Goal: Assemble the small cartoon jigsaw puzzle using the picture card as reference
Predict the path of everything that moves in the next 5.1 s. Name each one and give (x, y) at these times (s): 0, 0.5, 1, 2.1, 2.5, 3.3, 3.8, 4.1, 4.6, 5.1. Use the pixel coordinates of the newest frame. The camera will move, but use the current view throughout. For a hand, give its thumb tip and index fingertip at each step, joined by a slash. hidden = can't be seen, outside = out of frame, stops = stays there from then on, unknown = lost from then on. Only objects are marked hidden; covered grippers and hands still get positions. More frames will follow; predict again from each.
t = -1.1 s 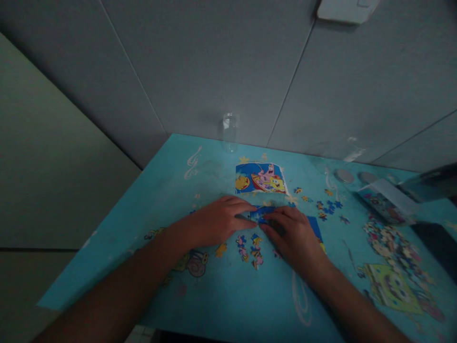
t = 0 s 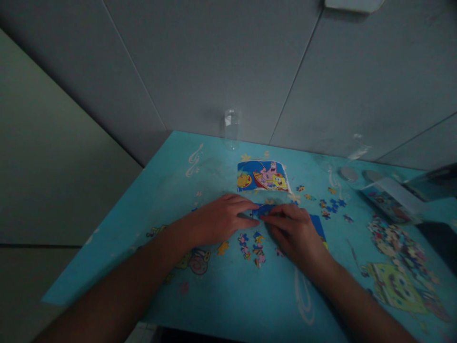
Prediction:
assembled blue puzzle strip: (259, 212) (259, 211) (269, 211) stops
small blue puzzle piece: hidden hidden hidden hidden hidden hidden hidden hidden (295, 196) (295, 206)
left hand: (247, 228)/(258, 225) (247, 227)/(258, 225) (245, 226)/(258, 225) (247, 226)/(258, 223) (244, 224)/(257, 224) (234, 201)/(248, 196) (227, 199)/(239, 195) (225, 199)/(236, 195) (224, 199)/(235, 197) (250, 193)/(261, 185)
right hand: (271, 224)/(261, 220) (271, 227)/(258, 221) (288, 215)/(277, 207) (295, 218)/(281, 211) (279, 256)/(266, 239) (284, 262)/(271, 251) (304, 232)/(292, 222) (296, 201)/(292, 195) (301, 198)/(299, 197) (300, 209)/(293, 201)

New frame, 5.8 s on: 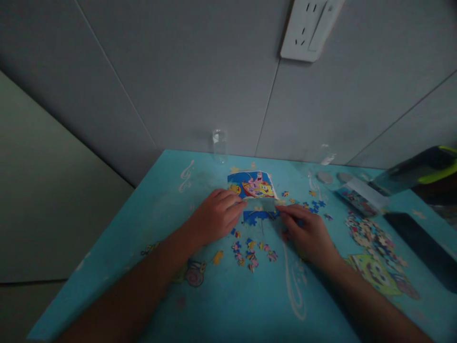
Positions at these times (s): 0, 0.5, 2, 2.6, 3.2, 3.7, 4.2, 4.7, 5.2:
small blue puzzle piece: (277, 210) (258, 222) (256, 223) (255, 223) hidden hidden hidden hidden hidden
blue and yellow puzzle piece: hidden hidden hidden hidden (288, 194) (288, 196) (278, 206) (276, 210) (262, 222)
left hand: (240, 213)/(250, 208) (249, 238)/(256, 230) (251, 240)/(255, 227) (251, 238)/(256, 228) (247, 231)/(256, 227) (245, 229)/(256, 227) (242, 225)/(255, 222) (245, 227)/(254, 225) (246, 227)/(254, 225)
right hand: (282, 215)/(274, 210) (263, 226)/(256, 219) (262, 227)/(258, 224) (261, 227)/(255, 219) (269, 217)/(266, 216) (288, 206)/(282, 200) (282, 210)/(274, 206) (280, 213)/(273, 208) (268, 226)/(261, 219)

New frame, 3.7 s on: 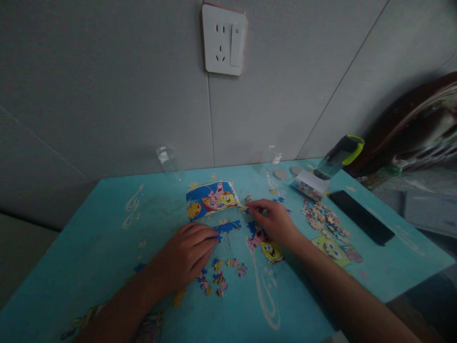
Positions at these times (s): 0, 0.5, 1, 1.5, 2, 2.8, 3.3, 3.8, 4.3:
blue and yellow puzzle piece: (248, 201) (239, 215) (238, 220) (225, 237) (218, 248) stops
left hand: (210, 249)/(222, 243) (206, 246)/(220, 238) (209, 248)/(220, 242) (210, 248)/(220, 242) (208, 253)/(216, 245) (209, 256)/(215, 251) stops
right hand: (251, 211)/(245, 206) (244, 218)/(238, 215) (243, 221)/(237, 217) (233, 239)/(227, 232) (231, 239)/(223, 238) (226, 252)/(219, 251) (226, 252)/(224, 248) stops

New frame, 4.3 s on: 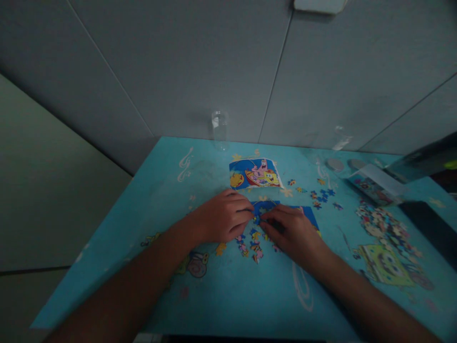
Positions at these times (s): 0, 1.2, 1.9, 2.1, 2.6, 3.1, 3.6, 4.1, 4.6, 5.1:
right hand: (264, 224)/(262, 223) (264, 224)/(262, 223) (262, 217)/(261, 220) (262, 217)/(261, 220) (292, 191)/(289, 194) (296, 191)/(291, 192) (300, 207)/(297, 206) (303, 213)/(296, 210) (302, 214)/(295, 209) (306, 206)/(288, 201)

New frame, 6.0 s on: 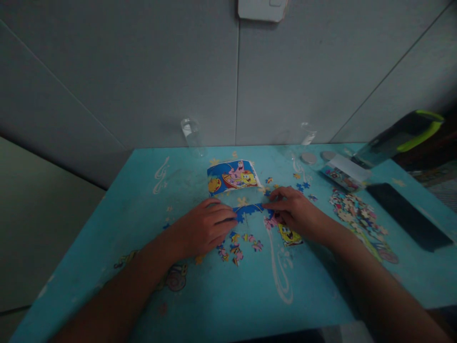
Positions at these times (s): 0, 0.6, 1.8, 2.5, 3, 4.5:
left hand: (227, 231)/(240, 225) (225, 228)/(235, 225) (182, 187)/(190, 180) (191, 193)/(196, 193) (197, 198)/(201, 199) (202, 201)/(211, 193)
right hand: (281, 212)/(261, 209) (273, 215)/(258, 212) (258, 235)/(246, 237) (249, 246)/(238, 247) (251, 243)/(240, 244) (245, 252)/(242, 249)

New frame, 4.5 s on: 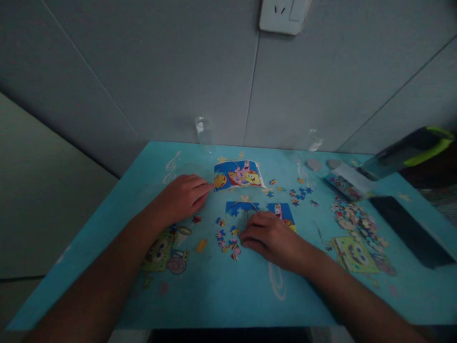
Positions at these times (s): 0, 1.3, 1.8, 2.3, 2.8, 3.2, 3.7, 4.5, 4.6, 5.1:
left hand: (208, 194)/(216, 188) (219, 216)/(233, 210) (219, 215)/(231, 209) (221, 215)/(232, 209) (220, 213)/(233, 209) (222, 210)/(235, 208) (225, 211)/(234, 211) (226, 212)/(235, 211) (226, 212)/(235, 211) (230, 216)/(240, 212)
right hand: (244, 246)/(241, 243) (239, 252)/(239, 253) (238, 256)/(239, 255) (240, 253)/(239, 254) (246, 240)/(237, 238) (280, 197)/(273, 191) stops

